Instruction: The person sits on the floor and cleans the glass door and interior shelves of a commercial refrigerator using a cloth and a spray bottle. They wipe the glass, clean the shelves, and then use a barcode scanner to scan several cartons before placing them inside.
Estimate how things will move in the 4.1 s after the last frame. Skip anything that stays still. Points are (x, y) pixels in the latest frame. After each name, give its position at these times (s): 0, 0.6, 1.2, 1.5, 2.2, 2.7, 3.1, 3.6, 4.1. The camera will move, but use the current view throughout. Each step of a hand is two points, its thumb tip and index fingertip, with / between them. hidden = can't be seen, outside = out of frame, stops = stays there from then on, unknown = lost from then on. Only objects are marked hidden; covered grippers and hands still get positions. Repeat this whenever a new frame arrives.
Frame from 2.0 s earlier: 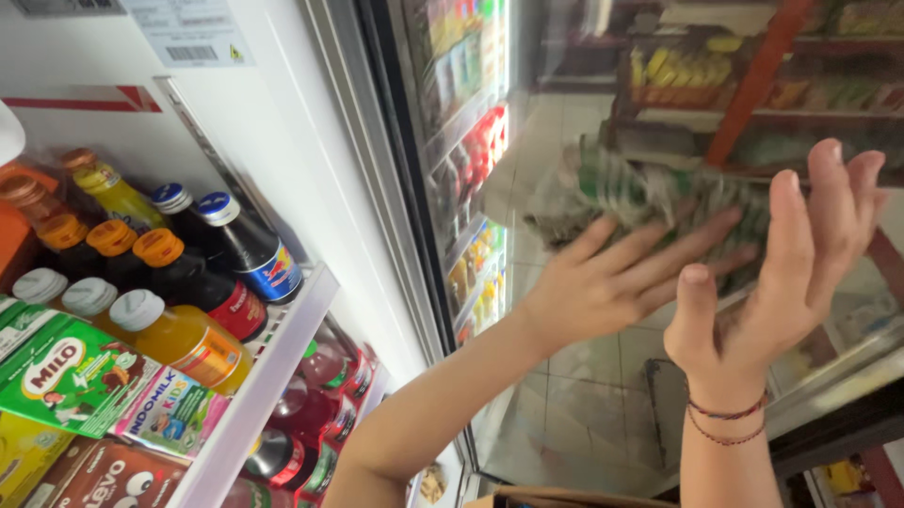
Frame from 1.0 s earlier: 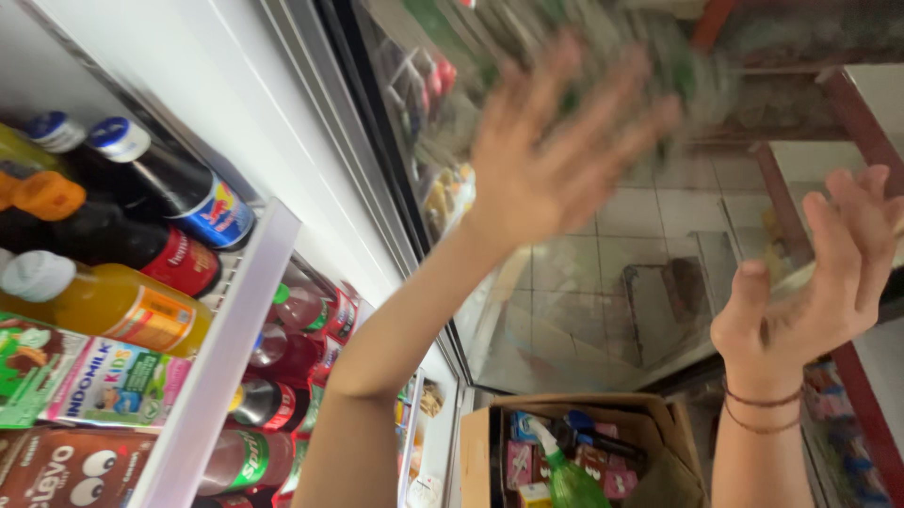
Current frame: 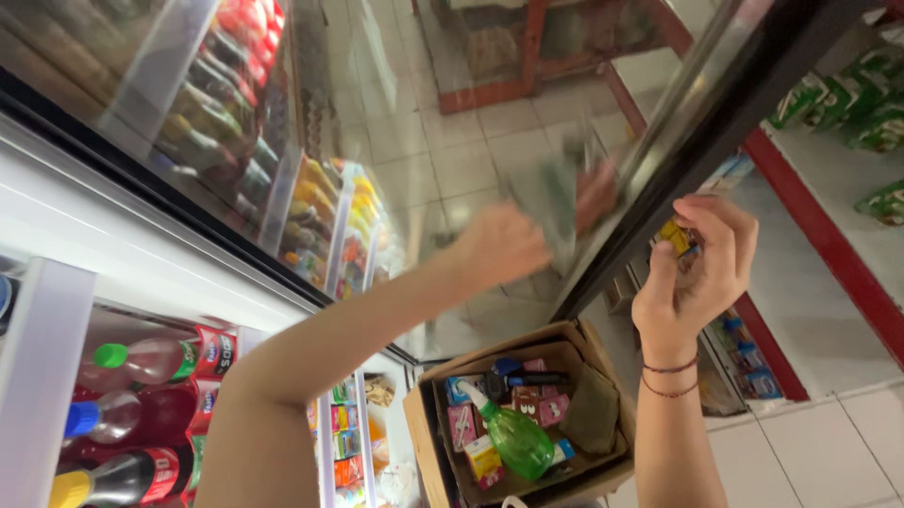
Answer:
green checked cloth: (555, 200) (519, 294) (498, 315) (498, 265) (465, 218) (445, 257) (422, 285) (283, 202) (219, 161)
left hand: (534, 241)/(553, 233) (537, 314)/(548, 300) (502, 328)/(518, 314) (491, 300)/(505, 279) (517, 246)/(472, 225) (493, 262)/(453, 241) (451, 272)/(402, 272) (334, 208)/(267, 198) (293, 197)/(231, 147)
right hand: (669, 230)/(675, 210) (649, 271)/(651, 251) (597, 318)/(590, 301) (562, 335)/(554, 318) (528, 364)/(515, 349) (514, 356)/(504, 344) (492, 333)/(482, 325) (455, 327)/(445, 319) (283, 253)/(274, 241)

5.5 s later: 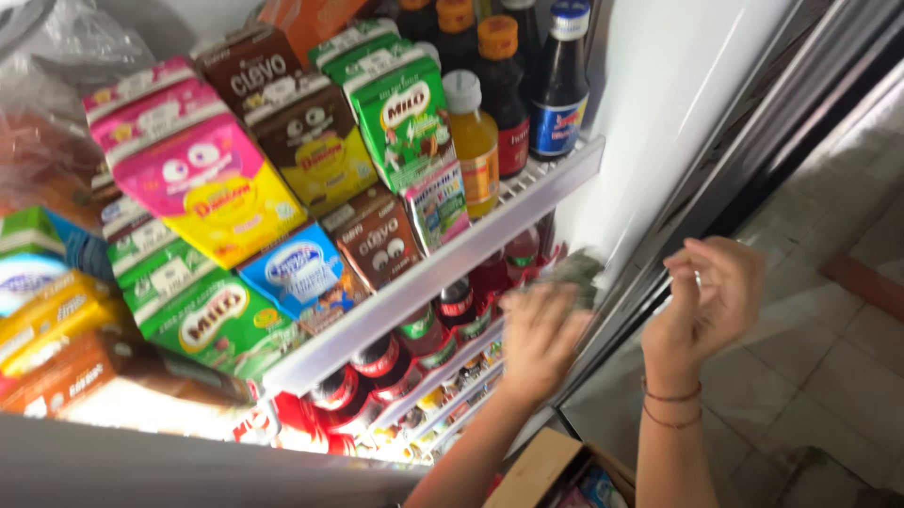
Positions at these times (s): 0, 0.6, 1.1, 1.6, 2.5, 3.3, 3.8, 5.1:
green checked cloth: (572, 279) (571, 200) (382, 305) (388, 307) (430, 425) (466, 394) (357, 465) outside
left hand: (558, 331)/(576, 313) (591, 209)/(604, 164) (388, 338)/(371, 296) (401, 328)/(389, 285) (446, 441)/(446, 414) (504, 378)/(508, 350) (388, 479)/(360, 454) outside
right hand: (690, 256)/(688, 245) (668, 289)/(664, 277) (567, 316)/(557, 305) (486, 374)/(475, 363) (516, 420)/(509, 415) (544, 434)/(538, 429) (448, 467)/(442, 462) outside

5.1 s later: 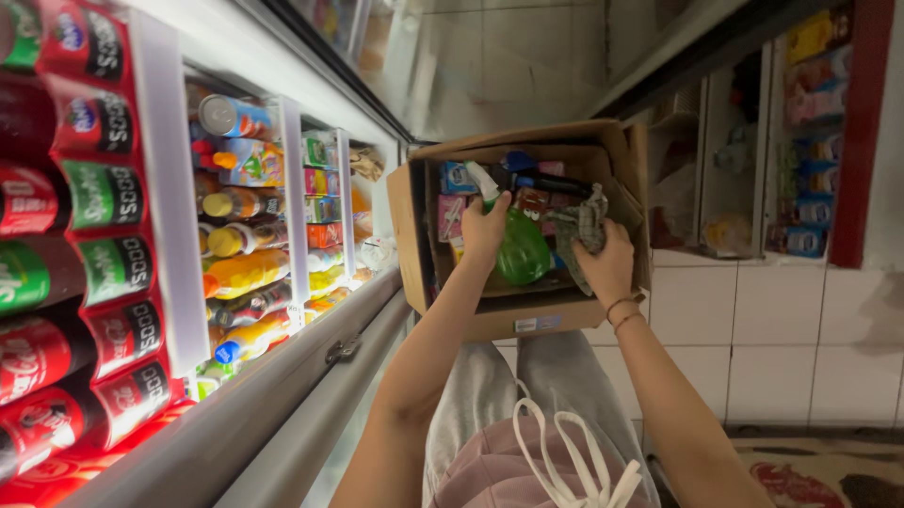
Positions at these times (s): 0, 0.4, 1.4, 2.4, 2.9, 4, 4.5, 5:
green checked cloth: (581, 231) (593, 249) (638, 310) (638, 310) (690, 187) (637, 234) stops
green spray bottle: (518, 243) (611, 228) outside outside hidden hidden hidden hidden
black barcode scanner: (547, 182) (547, 182) (547, 182) (547, 182) (547, 182) (583, 162) (615, 163) (658, 258)
brown Clevo milk carton: (531, 205) (531, 205) (531, 205) (531, 205) (623, 180) (744, 184) (751, 188) (773, 173)
left hand: (510, 195)/(498, 201) (617, 234)/(608, 201) outside (696, 244)/(690, 246) (630, 213)/(599, 183) (606, 144)/(587, 161) (626, 180)/(613, 163) (678, 293)/(669, 267)
right hand: (574, 241)/(602, 219) (641, 230)/(620, 214) (899, 381)/(867, 349) (808, 247)/(806, 231) (663, 214)/(663, 199) (723, 196)/(733, 172) (744, 197)/(730, 171) (784, 175)/(736, 154)

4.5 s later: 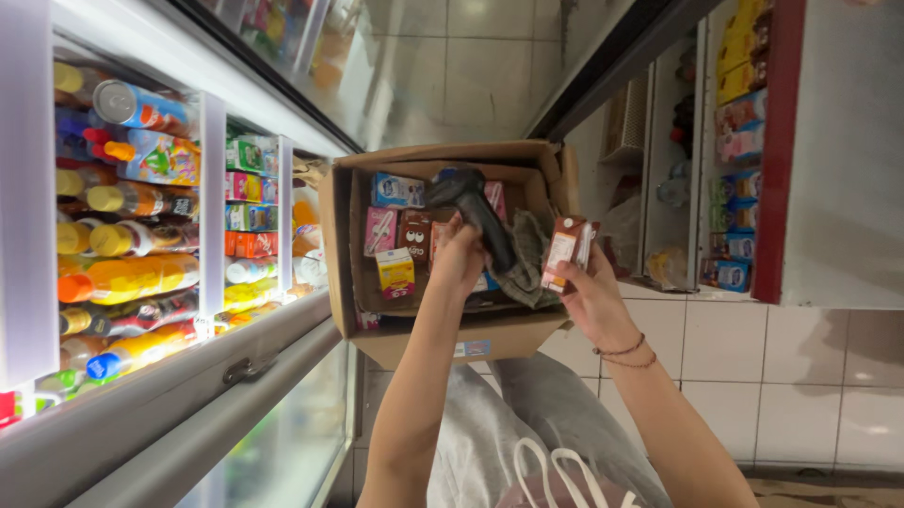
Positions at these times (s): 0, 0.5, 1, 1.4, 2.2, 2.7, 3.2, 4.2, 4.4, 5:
black barcode scanner: (470, 209) (434, 359) outside outside hidden outside outside outside outside (263, 344)
brown Clevo milk carton: (568, 254) (529, 279) (462, 339) (408, 354) outside hidden hidden hidden hidden hidden
left hand: (476, 229)/(468, 208) (471, 374)/(465, 345) (443, 455)/(425, 406) (408, 492)/(389, 456) outside outside outside outside outside (370, 317)/(367, 318)
right hand: (563, 263)/(561, 230) (564, 256)/(530, 225) (541, 290)/(510, 215) (501, 298)/(469, 218) (83, 373)/(74, 293) unknown

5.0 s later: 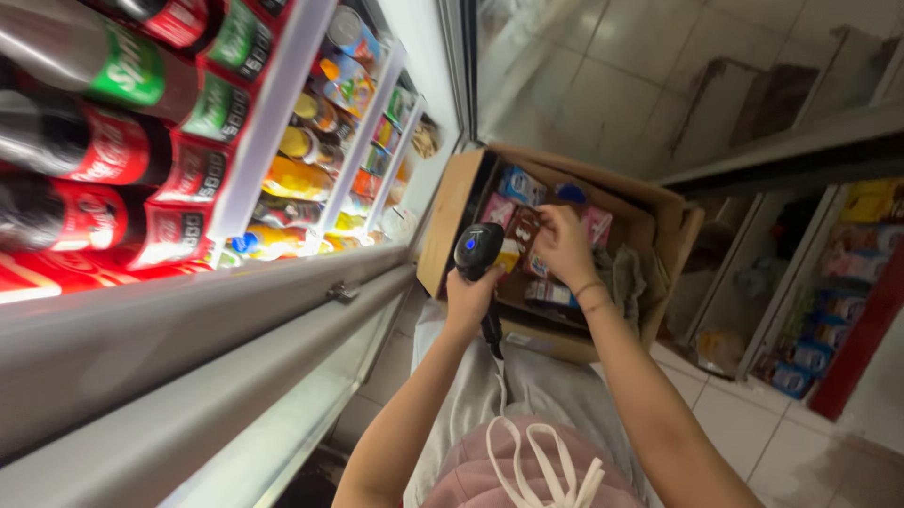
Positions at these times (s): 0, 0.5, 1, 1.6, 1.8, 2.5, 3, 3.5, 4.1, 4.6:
black barcode scanner: (479, 257) (489, 261) (488, 232) (487, 271) (520, 313) (511, 315) (296, 351) outside outside outside
pink and yellow Dancow milk carton: (507, 257) (536, 239) (540, 218) (563, 216) (581, 205) (574, 200) (272, 86) hidden hidden hidden
left hand: (500, 268)/(495, 268) (512, 276)/(508, 269) (513, 271)/(503, 239) (517, 313)/(510, 284) (521, 351)/(506, 304) (502, 364)/(493, 299) (361, 381)/(185, 270) unknown
right hand: (539, 233)/(537, 207) (537, 248)/(548, 230) (558, 243)/(554, 221) (596, 208)/(562, 202) (591, 200)/(560, 189) (605, 177)/(568, 186) (315, 146)/(292, 68) unknown

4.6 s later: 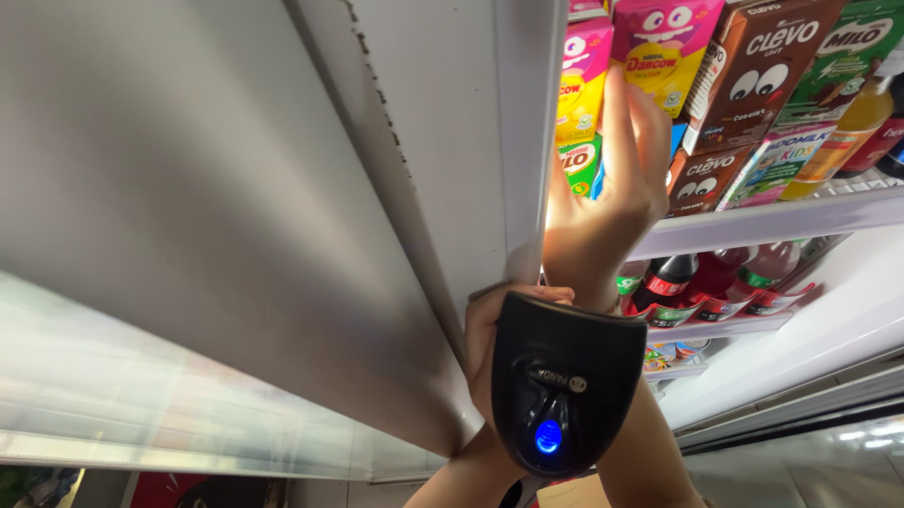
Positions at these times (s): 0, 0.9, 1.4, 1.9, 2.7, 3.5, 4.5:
black barcode scanner: (565, 384) (667, 460) outside outside outside outside outside
left hand: (543, 324)/(545, 300) (682, 503)/(682, 455) outside outside outside outside outside
right hand: (537, 117)/(603, 74) (734, 463)/(763, 463) outside outside outside outside outside

